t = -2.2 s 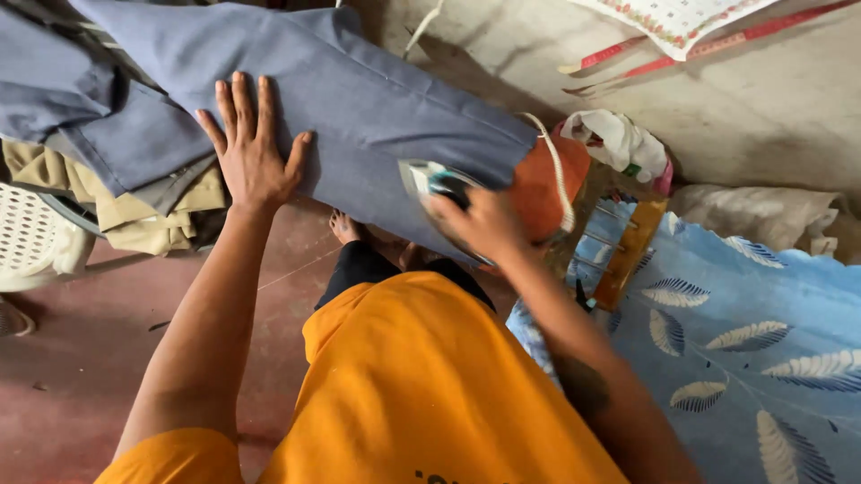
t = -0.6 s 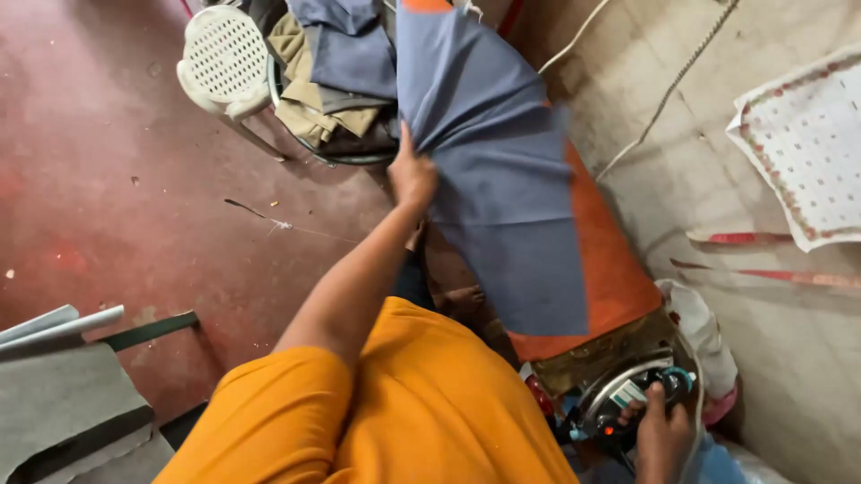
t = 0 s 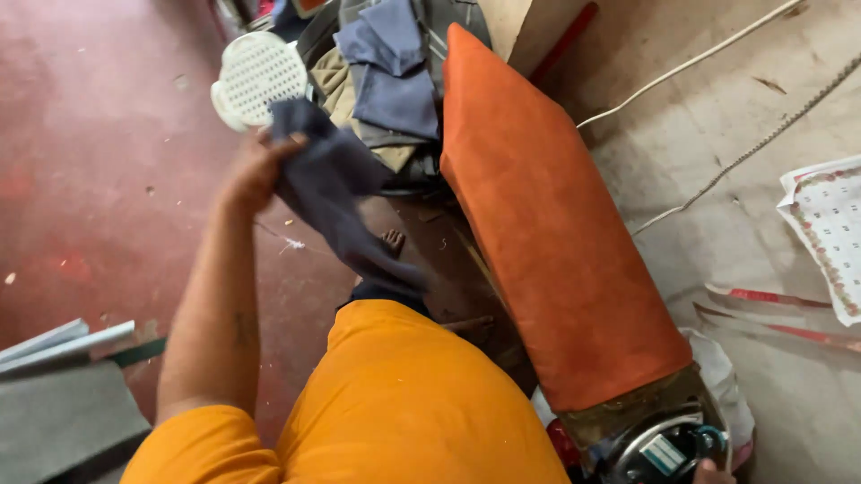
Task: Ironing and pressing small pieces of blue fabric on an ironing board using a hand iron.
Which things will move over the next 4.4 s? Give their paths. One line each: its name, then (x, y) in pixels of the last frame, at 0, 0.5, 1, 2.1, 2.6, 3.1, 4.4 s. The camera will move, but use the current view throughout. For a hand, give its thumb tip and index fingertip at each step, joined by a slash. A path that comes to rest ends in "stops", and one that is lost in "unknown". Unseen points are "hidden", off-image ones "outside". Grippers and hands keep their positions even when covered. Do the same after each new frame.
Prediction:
large blue fabric panel: (334, 188) (322, 37) (365, 28) stops
small blue fabric piece: (382, 38) (382, 38) hidden (532, 267) (532, 237) (541, 243) (534, 266)
left hand: (306, 137)/(303, 124) (375, 35)/outside (407, 91)/(407, 59) (538, 209)/(544, 203) (509, 256)/(499, 236) (521, 232)/(512, 219) (484, 238)/(487, 235)

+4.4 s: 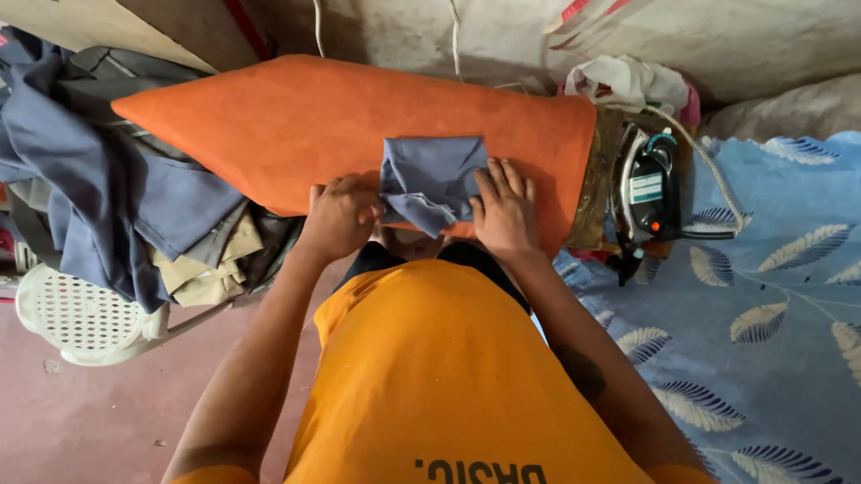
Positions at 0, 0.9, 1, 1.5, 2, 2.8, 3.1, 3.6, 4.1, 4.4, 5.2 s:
small blue fabric piece: (430, 181) (436, 181) (434, 180) (434, 181) (427, 169) (420, 178) (422, 176) (421, 171) (410, 171) (406, 171) (416, 160)
red spray bottle with black nozzle: (608, 259) (608, 259) (608, 259) (608, 259) (608, 259) (608, 259) (608, 259) (608, 259) (607, 258) (620, 299) (483, 233)
left hand: (374, 218)/(373, 213) (396, 197)/(402, 143) (392, 201)/(399, 152) (409, 204)/(414, 149) (387, 211)/(371, 200) (375, 214)/(369, 209) (389, 198)/(400, 186) (405, 180)/(395, 179) (408, 176)/(389, 179) (420, 185)/(388, 180) (414, 198)/(404, 170)
right hand: (473, 198)/(475, 171) (449, 225)/(463, 225) (450, 231)/(455, 220) (445, 246)/(442, 229) (442, 231)/(440, 215) (432, 245)/(427, 230) (447, 237)/(445, 225) (577, 284)/(594, 282) (618, 256)/(625, 261) (638, 287)/(650, 284) (438, 200)/(454, 210)

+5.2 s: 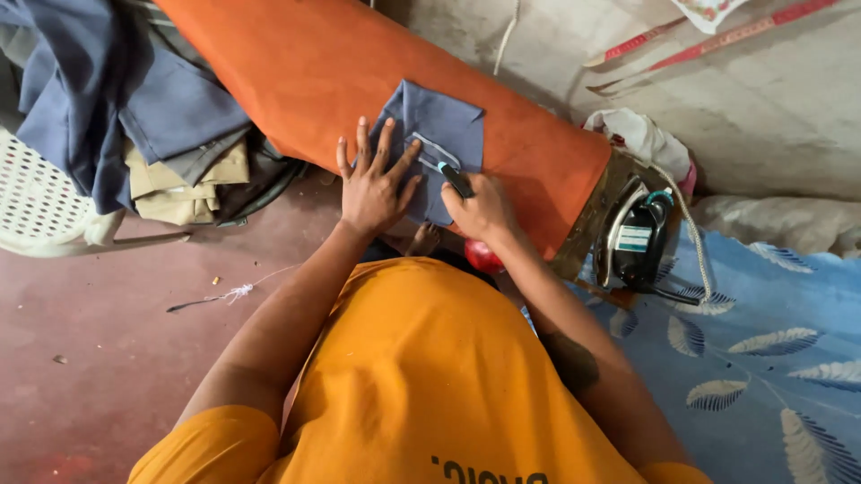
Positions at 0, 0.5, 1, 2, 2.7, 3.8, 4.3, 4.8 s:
black and teal hand iron: (635, 238) (635, 238) (635, 238) (636, 238) (499, 196) (410, 137) (473, 155) (416, 112)
small blue fabric piece: (428, 145) (428, 145) (424, 146) (424, 147) (412, 163) stops
red spray bottle with black nozzle: (474, 231) (475, 230) (542, 274) (563, 285) (563, 285) hidden hidden hidden
left hand: (419, 175)/(418, 144) (419, 184)/(418, 143) (435, 206)/(441, 163) (455, 217)/(455, 171) (350, 304)/(354, 331) outside/(484, 432) unknown
right hand: (442, 184)/(454, 199) (446, 182)/(455, 198) (530, 231)/(533, 229) (649, 232)/(673, 231) (494, 187)/(517, 192) (380, 103)/(418, 106) (460, 134)/(487, 134) (385, 79)/(415, 70)

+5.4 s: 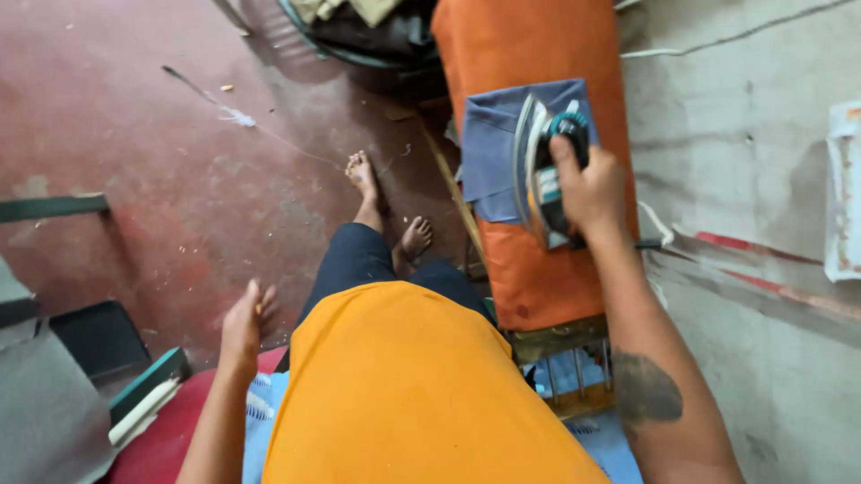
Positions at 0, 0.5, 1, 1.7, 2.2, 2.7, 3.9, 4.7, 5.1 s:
black and teal hand iron: (549, 175) (552, 194) (543, 150) (536, 150) (550, 217) (579, 247) hidden (537, 110) (524, 107)
left hand: (253, 283)/(261, 285) (271, 294)/(265, 290) (281, 274)/(271, 274) (279, 279)/(267, 275) (282, 287)/(271, 287) (280, 267)/(270, 264) (282, 272)/(271, 268) (277, 236)/(267, 234) (280, 277)/(269, 275)
right hand: (557, 142)/(573, 170) (563, 169)/(566, 191) (552, 114)/(564, 146) (552, 110)/(551, 149) (562, 193)/(570, 231) (590, 229)/(597, 267) unknown

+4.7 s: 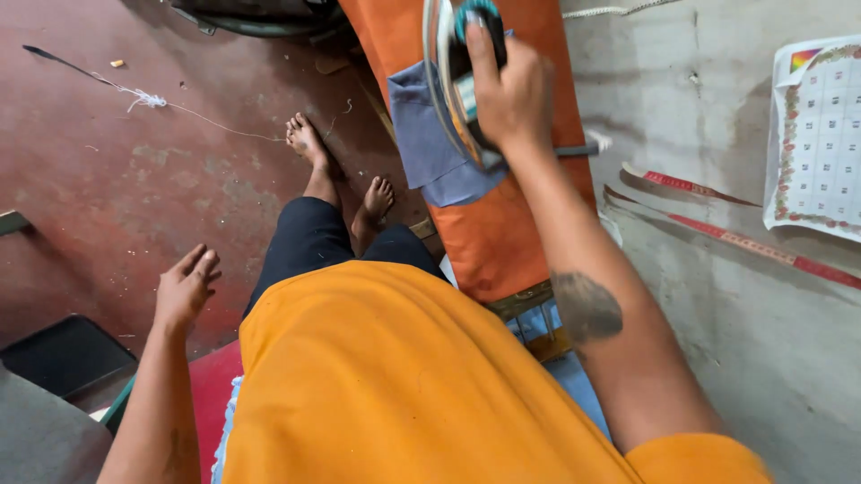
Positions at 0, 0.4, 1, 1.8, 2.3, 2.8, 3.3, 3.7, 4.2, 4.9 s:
black and teal hand iron: (464, 83) (453, 86) (491, 163) (482, 144) (542, 272) (558, 266) (550, 261) stops
small blue fabric piece: (437, 132) (437, 132) (437, 132) (437, 132) (437, 132) (437, 132) (466, 110) (460, 99) (462, 98) (437, 71)
left hand: (213, 252)/(203, 247) (231, 288)/(221, 284) (233, 274)/(224, 269) outside/(452, 368) unknown
right hand: (473, 25)/(488, 78) (463, 24)/(470, 78) (500, 133)/(515, 175) (486, 93)/(499, 134) (561, 231)/(551, 269) (581, 231)/(564, 245) (489, 160)/(492, 155) (483, 148)/(491, 151) (488, 150)/(499, 149) (464, 239)/(468, 236)

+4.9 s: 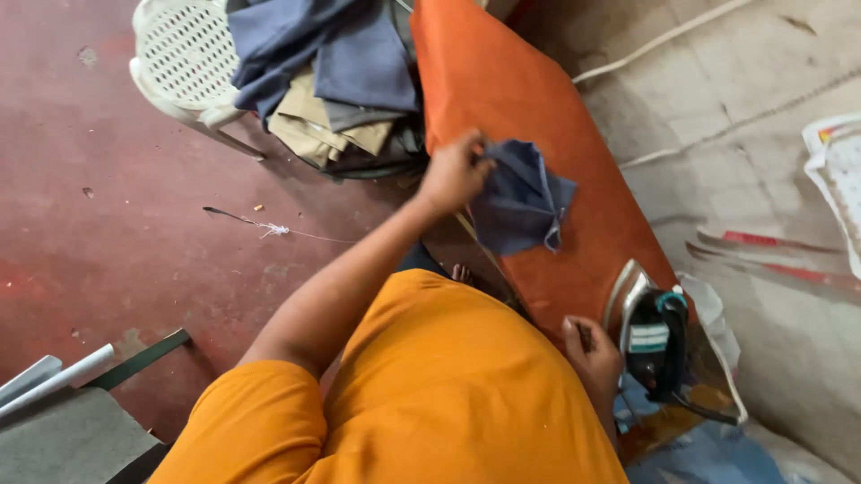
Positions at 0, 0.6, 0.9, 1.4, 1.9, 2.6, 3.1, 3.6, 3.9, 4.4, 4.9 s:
small blue fabric piece: (521, 198) outside stops
small blue fabric piece with loose thread: (367, 67) (367, 67) (373, 88) (532, 204) (546, 228) (582, 205) (577, 222) (580, 222) (584, 220) (579, 222) (577, 220)
left hand: (489, 162)/(488, 144) (320, 52)/(308, 59) (338, 95)/(334, 97) (523, 172)/(527, 154) (511, 212)/(504, 188) (581, 183)/(575, 173) (518, 218)/(527, 205) (537, 240)/(577, 184) (554, 222)/(561, 215) (556, 221)/(548, 213) (557, 223)/(560, 212)
right hand: (565, 325)/(568, 321) (544, 331)/(542, 330) (539, 321)/(535, 319) (558, 250)/(552, 237) (563, 271)/(584, 262) (610, 236)/(619, 235) (547, 284)/(564, 272) (550, 289)/(561, 276) (551, 383)/(541, 393) (587, 420)/(588, 422) (633, 411)/(612, 398)

